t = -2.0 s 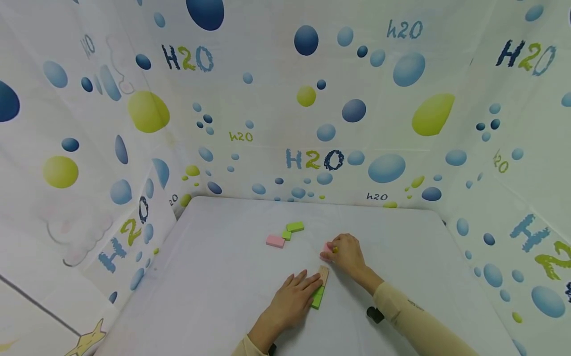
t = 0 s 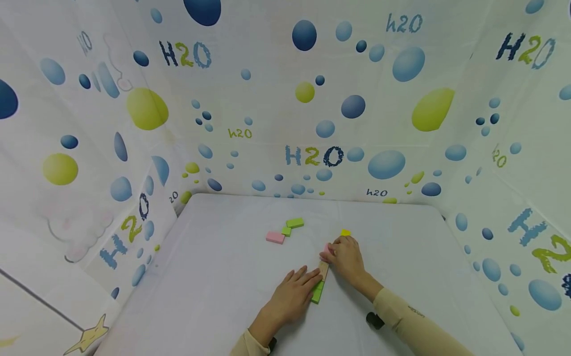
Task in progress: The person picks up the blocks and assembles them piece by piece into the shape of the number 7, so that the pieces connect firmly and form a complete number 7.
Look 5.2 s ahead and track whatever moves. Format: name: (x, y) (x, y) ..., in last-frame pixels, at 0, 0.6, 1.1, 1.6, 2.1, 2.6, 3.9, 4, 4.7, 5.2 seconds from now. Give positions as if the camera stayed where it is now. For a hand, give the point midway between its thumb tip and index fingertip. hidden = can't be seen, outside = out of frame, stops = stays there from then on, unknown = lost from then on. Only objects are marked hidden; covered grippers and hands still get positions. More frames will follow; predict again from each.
small yellow cube: (337, 246) (337, 246) (337, 246) (337, 246) (337, 246) (344, 246) (347, 255) (347, 255) (347, 255) hidden
right hand: (319, 251) (317, 252) (317, 252) (317, 252) (322, 243) (332, 241) (334, 233) (334, 233) (331, 233) (328, 233)

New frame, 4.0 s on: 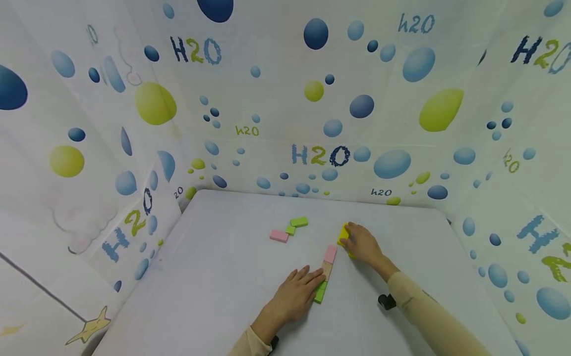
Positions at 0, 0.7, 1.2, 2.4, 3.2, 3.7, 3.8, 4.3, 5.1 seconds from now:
long yellow block: (344, 234) (340, 236) (338, 236) (333, 239) (333, 240) (333, 239) (333, 240) (333, 241) (331, 244)
green rectangular block: (320, 293) (320, 293) (320, 293) (320, 293) (320, 293) (320, 293) (320, 293) (317, 297) (314, 302)
right hand: (338, 233) (334, 233) (331, 233) (327, 237) (326, 239) (327, 240) (326, 240) (326, 242) (325, 245)

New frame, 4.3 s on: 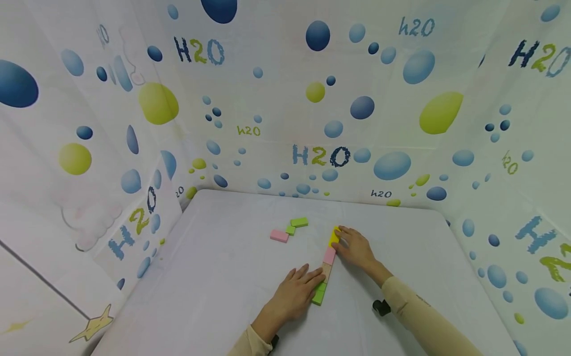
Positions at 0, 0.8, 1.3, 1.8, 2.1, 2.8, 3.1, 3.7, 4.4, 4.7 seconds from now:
natural wood block: (327, 272) (325, 277) (324, 281) stops
right hand: (328, 238) (327, 242) (326, 244) (326, 244) (327, 242) (337, 241) (340, 249) stops

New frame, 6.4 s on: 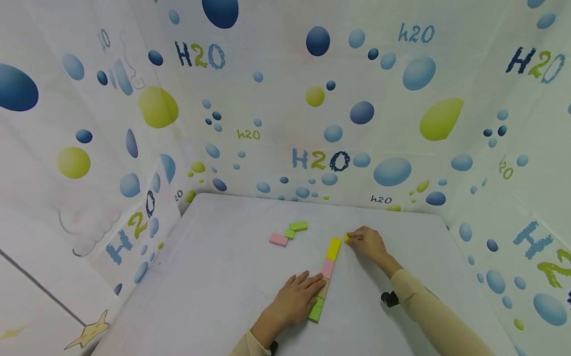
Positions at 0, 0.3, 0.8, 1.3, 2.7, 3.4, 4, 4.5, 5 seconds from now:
small yellow cube: (348, 238) (345, 236) (339, 235) stops
right hand: (341, 239) (338, 237) (335, 235) stops

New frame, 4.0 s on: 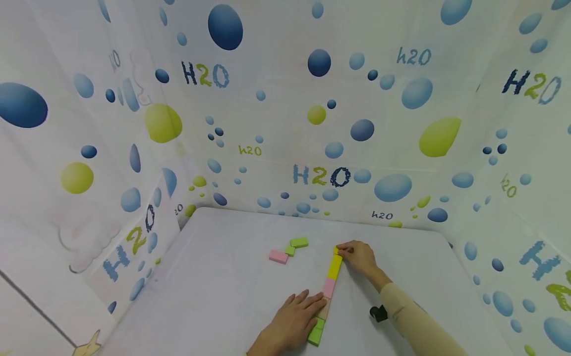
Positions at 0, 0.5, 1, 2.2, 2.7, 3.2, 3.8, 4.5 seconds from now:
left hand: (315, 311) (315, 311) (315, 311) (316, 307) (317, 305) (317, 302) (300, 279) (272, 252)
right hand: (332, 250) (332, 249) (332, 250) (337, 248) (327, 266) (323, 279) (322, 285) (321, 287)

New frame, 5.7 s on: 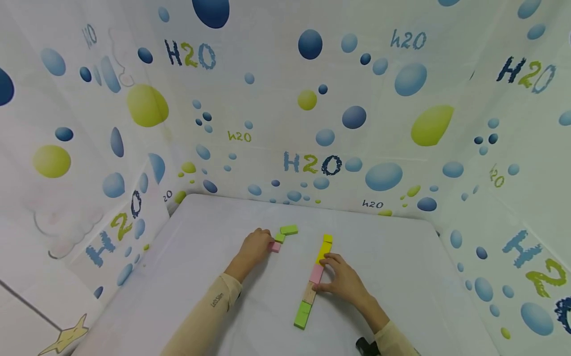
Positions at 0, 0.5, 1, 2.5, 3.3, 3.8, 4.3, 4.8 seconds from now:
pink rectangular block: (274, 246) (280, 248) (286, 248) (300, 246) (307, 244) (311, 241) (312, 240) (315, 239)
small green cube: (279, 237) (284, 238) (286, 238) (298, 236) (304, 233) hidden hidden hidden
left hand: (263, 244) (269, 246) (275, 245) (290, 244) (296, 242) (300, 240) stops

